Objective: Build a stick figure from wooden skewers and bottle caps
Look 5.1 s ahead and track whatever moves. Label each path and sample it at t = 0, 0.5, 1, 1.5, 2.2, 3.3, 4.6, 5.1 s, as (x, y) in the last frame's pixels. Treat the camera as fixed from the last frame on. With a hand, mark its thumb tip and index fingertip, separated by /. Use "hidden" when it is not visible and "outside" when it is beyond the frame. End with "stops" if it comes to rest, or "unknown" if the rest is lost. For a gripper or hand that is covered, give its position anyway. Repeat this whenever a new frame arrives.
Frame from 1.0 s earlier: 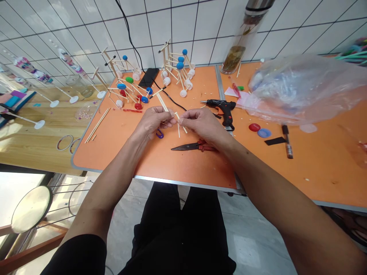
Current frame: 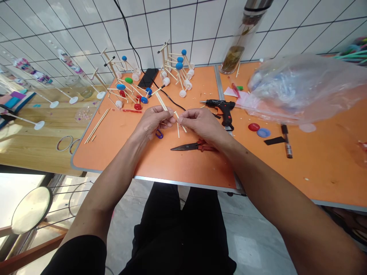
right hand: (178, 121)/(180, 125) (177, 120)/(180, 125) (175, 119)/(181, 125) (177, 109)/(181, 123) (186, 113)/(186, 114) (180, 113)/(178, 115) (176, 117)/(181, 122) (178, 114)/(185, 122)

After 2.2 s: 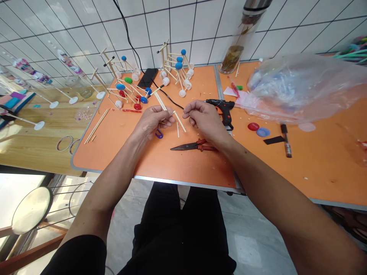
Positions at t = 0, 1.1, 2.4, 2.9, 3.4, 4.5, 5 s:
left hand: (176, 113)/(171, 114) (181, 111)/(174, 113) (178, 111)/(172, 113) (177, 110)/(172, 113) (176, 105)/(173, 112) (180, 112)/(173, 111) (181, 111)/(174, 113)
right hand: (186, 112)/(185, 114) (179, 113)/(177, 115) (176, 117)/(180, 122) (177, 114)/(184, 122) (180, 112)/(186, 121) (172, 116)/(183, 121) (174, 118)/(180, 122)

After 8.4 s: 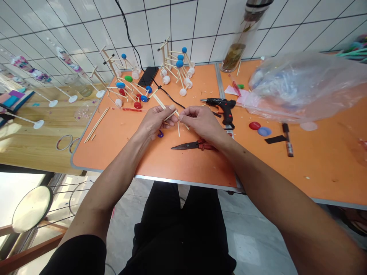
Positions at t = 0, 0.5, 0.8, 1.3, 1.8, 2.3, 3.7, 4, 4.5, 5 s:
wooden skewer stick figure frame: (166, 110) (165, 110) (162, 109) (160, 107) (161, 108) (164, 109) (172, 109) (173, 110) (181, 104) (181, 107)
left hand: (183, 103)/(175, 114) (183, 110)/(174, 114) (177, 108)/(170, 111) (175, 105)/(169, 110) (175, 107)/(169, 110) (179, 104)/(171, 109) (181, 104)/(174, 112) (182, 104)/(174, 113) (181, 107)/(177, 112) (184, 110)/(176, 116)
right hand: (180, 118)/(181, 121) (180, 114)/(184, 122) (181, 113)/(185, 120) (179, 120)/(181, 123) (179, 120)/(181, 123) (180, 120)/(182, 123) (177, 113)/(183, 117) (177, 111)/(183, 117) (183, 105)/(187, 110) (180, 108)/(184, 114)

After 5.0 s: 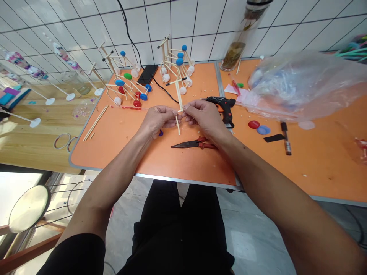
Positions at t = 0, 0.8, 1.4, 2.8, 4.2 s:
wooden skewer stick figure frame: (181, 105) (182, 106) (182, 105) (160, 105) (166, 109)
short wooden skewer piece: hidden hidden hidden (179, 123) (178, 115)
left hand: (184, 109)/(176, 115) (186, 111)/(178, 117) (186, 109)/(177, 116) (166, 101)/(161, 104) (170, 108)/(169, 106)
right hand: (180, 106)/(184, 112) (179, 108)/(184, 114) (180, 108)/(185, 114) (189, 126)/(181, 120) (184, 121)/(178, 121)

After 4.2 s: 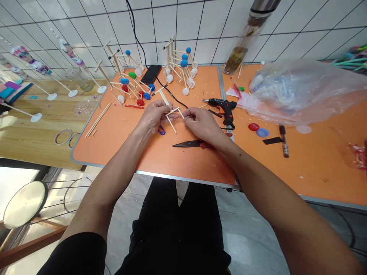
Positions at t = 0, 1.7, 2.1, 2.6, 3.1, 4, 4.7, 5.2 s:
wooden skewer stick figure frame: (170, 108) (170, 118) stops
short wooden skewer piece: (182, 115) (187, 111) (188, 108) (188, 109) (173, 103) (171, 97) (174, 95) (174, 95)
black hot glue gun: (225, 107) (225, 107) (225, 107) (225, 107) (225, 107) (236, 69) (221, 76) (215, 78)
right hand: (187, 120)/(180, 120) (193, 119)/(186, 116) (194, 117)/(187, 114) (192, 116)/(187, 113) (214, 98)/(212, 99) (234, 86)/(251, 76) (210, 76)/(212, 89) (208, 78)/(209, 88)

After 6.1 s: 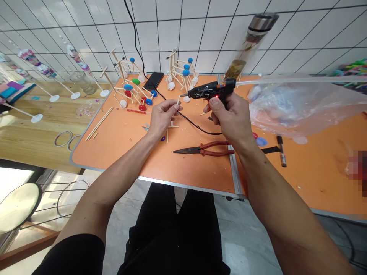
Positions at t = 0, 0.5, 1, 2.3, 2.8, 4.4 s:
black hot glue gun: (212, 92) (212, 92) (213, 91) (213, 92) (213, 92) (220, 89)
right hand: (206, 95)/(207, 103) (207, 96)/(206, 103) (209, 96)/(209, 106) (209, 95)/(210, 105) (208, 96)/(210, 104) (212, 95)/(218, 101)

